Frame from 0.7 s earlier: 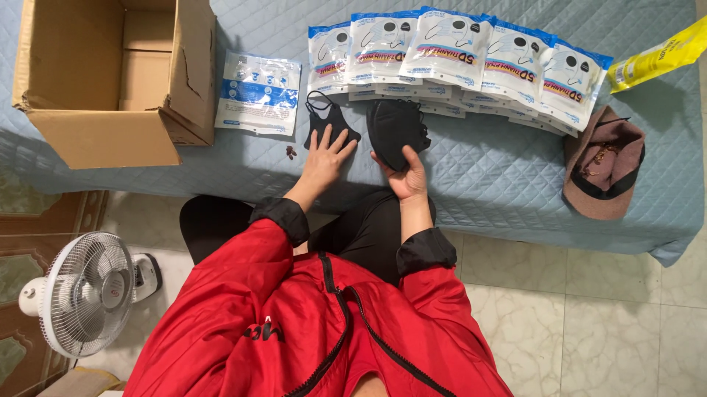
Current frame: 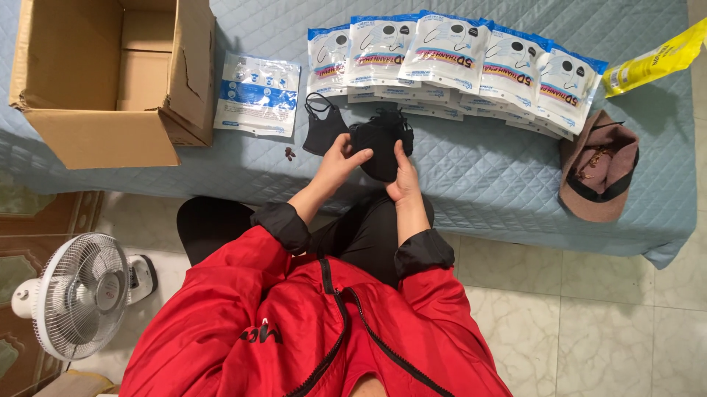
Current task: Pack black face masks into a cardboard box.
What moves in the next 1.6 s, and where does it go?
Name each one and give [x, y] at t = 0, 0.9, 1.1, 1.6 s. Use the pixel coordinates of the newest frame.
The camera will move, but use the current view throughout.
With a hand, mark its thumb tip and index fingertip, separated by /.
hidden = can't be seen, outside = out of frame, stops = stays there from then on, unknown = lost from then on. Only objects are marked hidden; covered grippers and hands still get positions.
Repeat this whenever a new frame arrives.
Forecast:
left hand: [371, 151]/[360, 140] [370, 178]/[371, 156] [368, 184]/[371, 164] [386, 176]/[384, 151]
right hand: [396, 139]/[385, 138] [395, 141]/[368, 143] [384, 153]/[372, 153] [400, 135]/[375, 142]

